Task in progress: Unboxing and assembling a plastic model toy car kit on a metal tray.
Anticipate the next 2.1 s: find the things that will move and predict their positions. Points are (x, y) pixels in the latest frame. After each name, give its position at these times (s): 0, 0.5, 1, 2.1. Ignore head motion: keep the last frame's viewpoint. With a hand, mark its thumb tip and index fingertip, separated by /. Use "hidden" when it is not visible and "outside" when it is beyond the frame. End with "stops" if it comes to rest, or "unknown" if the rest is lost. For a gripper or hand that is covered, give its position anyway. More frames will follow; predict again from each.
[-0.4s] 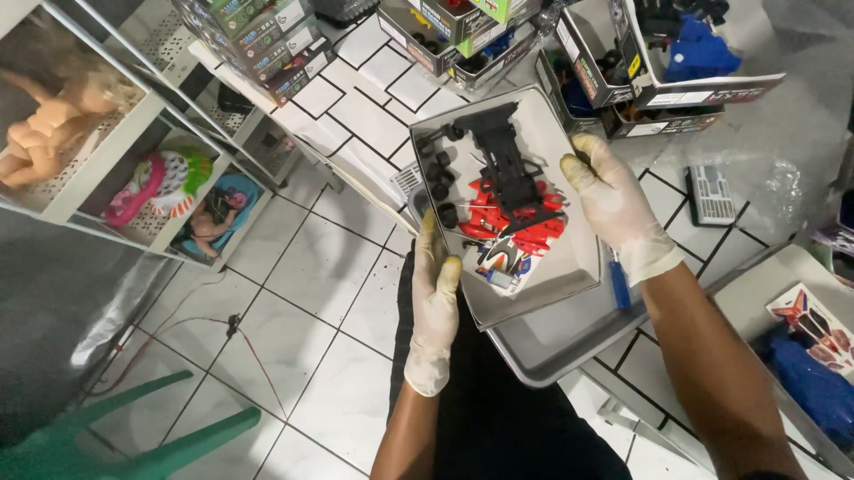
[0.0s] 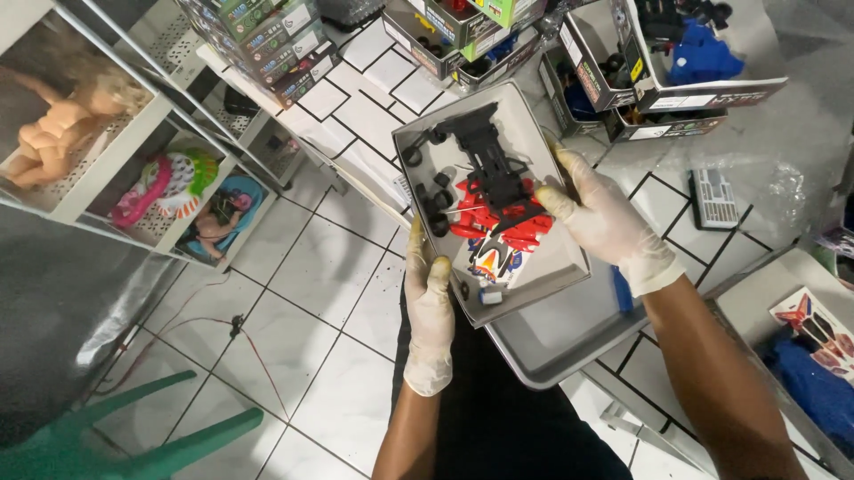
open cardboard box of red and black model car parts: (490, 203) (468, 214) (349, 216) (344, 117)
left hand: (444, 257)/(415, 218) (406, 240)/(395, 206) (309, 258)/(294, 237) (314, 149)/(300, 144)
right hand: (542, 188)/(550, 148) (519, 212)/(522, 157) (523, 205)/(525, 163) (422, 180)/(415, 176)

